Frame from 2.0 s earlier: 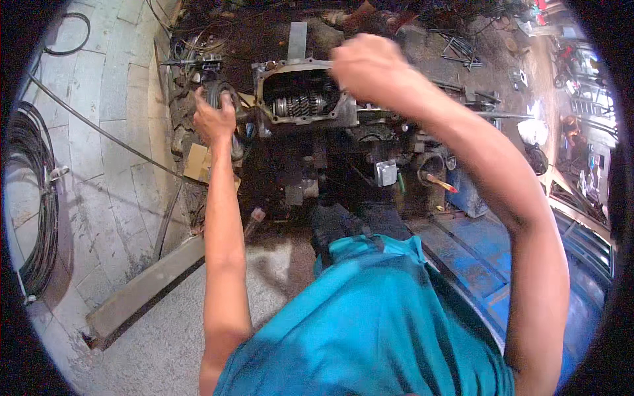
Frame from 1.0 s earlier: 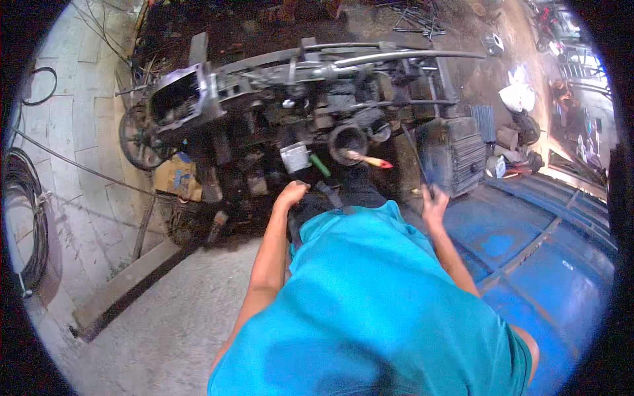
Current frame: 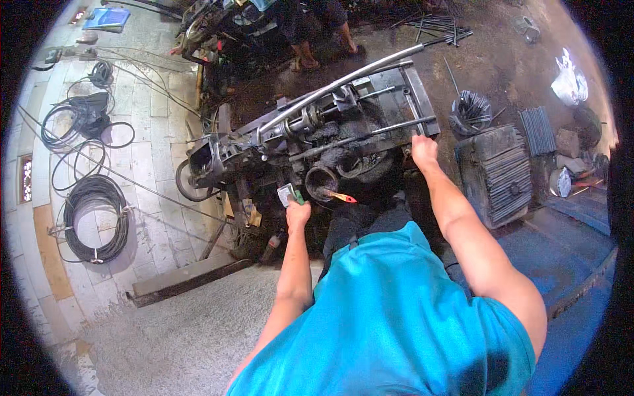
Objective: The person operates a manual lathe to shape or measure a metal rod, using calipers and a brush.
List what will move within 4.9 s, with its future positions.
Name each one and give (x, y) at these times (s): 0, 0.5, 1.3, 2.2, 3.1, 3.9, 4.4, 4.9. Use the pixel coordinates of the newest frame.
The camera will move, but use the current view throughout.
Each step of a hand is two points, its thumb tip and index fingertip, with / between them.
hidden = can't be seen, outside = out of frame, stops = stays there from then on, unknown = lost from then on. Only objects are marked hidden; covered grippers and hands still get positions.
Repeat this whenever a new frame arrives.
right hand: (416, 141)/(416, 138) (376, 75)/(374, 63) (357, 74)/(359, 71) (367, 74)/(374, 68) (376, 75)/(382, 64) (386, 67)/(389, 62) stops

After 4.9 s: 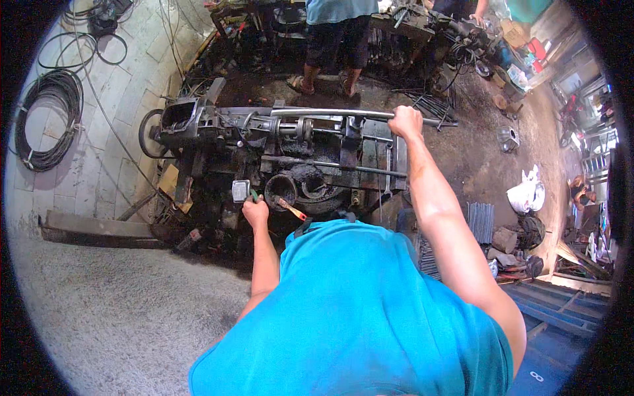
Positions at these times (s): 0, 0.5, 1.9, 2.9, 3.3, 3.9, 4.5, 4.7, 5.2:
long steel vise handle bar: (357, 113) (358, 112) (360, 111) (362, 111) (363, 111) (367, 112) (373, 113) (377, 115) (403, 126)
sliding steel vise carriage: (352, 131) (354, 130) (356, 130) (358, 132) (357, 132) (361, 132) (363, 132) (368, 133) (394, 138)
left hand: (260, 196)/(255, 197) (261, 195)/(254, 197) (260, 196)/(254, 197) (260, 197)/(254, 198) (262, 196)/(257, 197) (262, 194)/(257, 196) (260, 195)/(255, 196) (260, 200)/(257, 201) (264, 217)/(262, 224)
right hand: (396, 121)/(398, 118) (397, 121)/(398, 116) (400, 121)/(401, 117) (398, 121)/(403, 116) (404, 121)/(403, 117) (406, 122)/(408, 118) (409, 125)/(410, 121) (415, 127)/(415, 123) (435, 139)/(442, 135)

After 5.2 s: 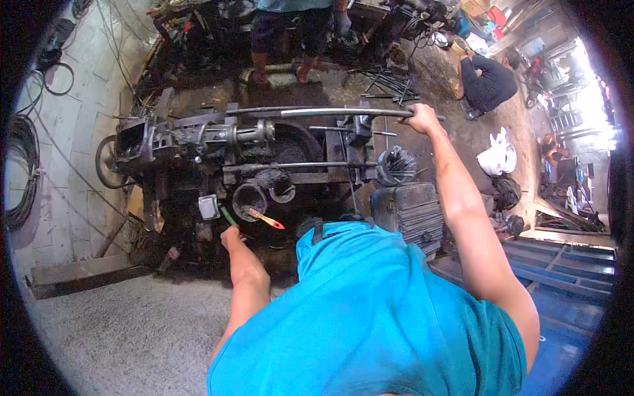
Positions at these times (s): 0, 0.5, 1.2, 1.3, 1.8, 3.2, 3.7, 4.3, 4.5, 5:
long steel vise handle bar: (365, 112) (350, 116) (362, 120) (361, 122) (440, 88) (369, 113) stops
dark steel rod with threaded ends: (354, 131) (354, 131) (354, 131) (354, 131) (354, 131) (354, 131) (354, 131) (365, 129) (373, 133) (471, 107)
left hand: (236, 228)/(236, 235) (246, 116)/(247, 113) (262, 138)/(269, 146) (278, 168)/(289, 181) (274, 278)/(275, 277) (312, 277)/(310, 279) (324, 278)/(320, 279) (300, 270)/(298, 267) (286, 254)/(285, 253) (289, 108)/(317, 96)
right hand: (401, 121)/(407, 116) (437, 110)/(432, 108) (417, 94)/(421, 101) (403, 72)/(402, 76) (463, 111)/(407, 125) (418, 80)/(415, 78) (356, 138)/(352, 137) (366, 138)/(361, 134) (365, 137)/(363, 136) (461, 113)/(463, 103)

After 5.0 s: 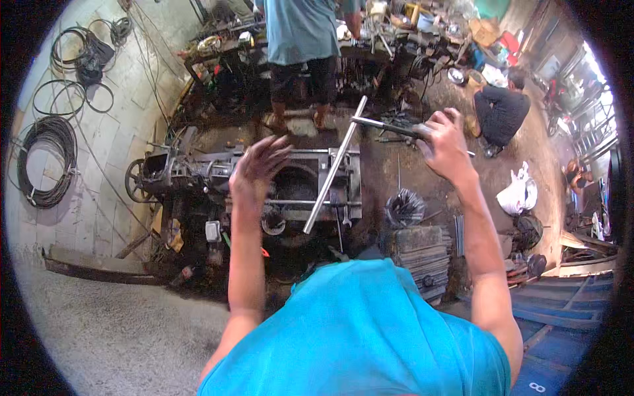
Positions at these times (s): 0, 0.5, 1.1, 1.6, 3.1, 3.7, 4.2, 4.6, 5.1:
dark steel rod with threaded ends: (411, 134) (367, 218) (346, 221) (380, 203) (487, 153) hidden hidden hidden hidden
plain dark steel rod: hidden hidden hidden hidden hidden hidden (421, 251) (435, 194) (460, 142)
left hand: (247, 151)/(273, 141) (248, 78)/(352, 28) (223, 77)/(329, 21) (339, 154)/(379, 124) (480, 157)/(473, 145) (410, 239)/(400, 232) (402, 244)/(396, 241) (403, 167)/(416, 172) (362, 104)/(404, 75)
right hand: (419, 143)/(419, 133) (400, 214)/(399, 206) (383, 229)/(404, 207) (391, 200)/(405, 192) (460, 166)/(455, 161) (421, 258)/(422, 253) (416, 251)/(415, 251) (437, 199)/(434, 191) (458, 152)/(450, 132)

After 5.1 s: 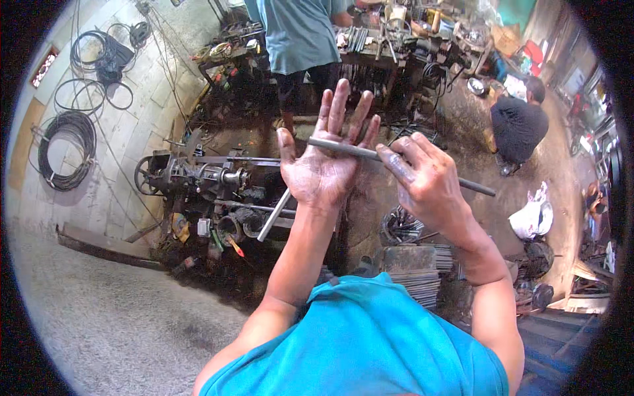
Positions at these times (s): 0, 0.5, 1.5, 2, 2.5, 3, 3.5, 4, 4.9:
plain dark steel rod: (401, 162) (362, 171) (352, 163) (374, 154) (383, 191) (364, 192) (356, 191) (315, 185) (316, 184)
left hand: (276, 125)/(329, 87) (217, 122)/(279, 79) (316, 105)/(323, 100) (329, 64)/(339, 62) (317, 205)/(322, 203) (285, 189)/(290, 192) (292, 188)/(296, 188) (294, 187)/(297, 186) (292, 184)/(297, 182)
right hand: (399, 175)/(387, 150) (344, 185)/(329, 153) (385, 129)/(351, 147) (409, 146)/(342, 177) (384, 194)/(385, 194) (358, 196)/(360, 198) (354, 196)/(353, 196) (340, 196)/(339, 186) (350, 150)/(351, 143)

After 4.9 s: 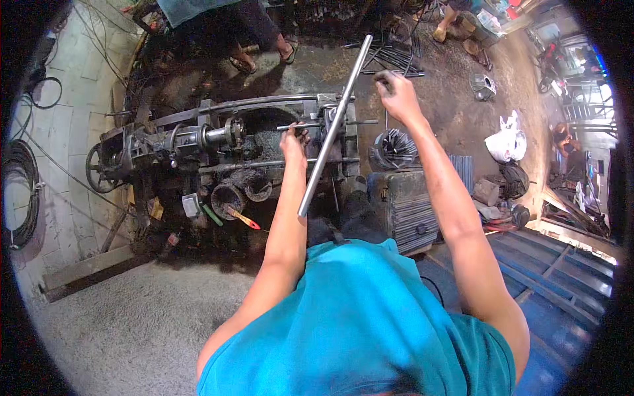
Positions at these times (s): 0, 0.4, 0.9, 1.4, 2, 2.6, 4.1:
long steel vise handle bar: (339, 116) (338, 116) (333, 116) (339, 123) (331, 105) (337, 110) (337, 110)
brush with red-tipped wooden handle: (244, 219) (244, 219) (244, 219) (244, 219) (244, 219) hidden (230, 195)
left hand: (291, 127)/(295, 123) (284, 129)/(288, 125) (245, 170)/(255, 164) (244, 174)/(254, 166) (219, 172)/(221, 162) (197, 182)/(194, 176) (250, 231)/(249, 225)
right hand: (380, 85)/(378, 77) (365, 80)/(350, 66) (351, 230)/(330, 221) (392, 84)/(385, 69) (370, 65)/(372, 64) (401, 154)/(398, 140) (227, 196)/(236, 193)

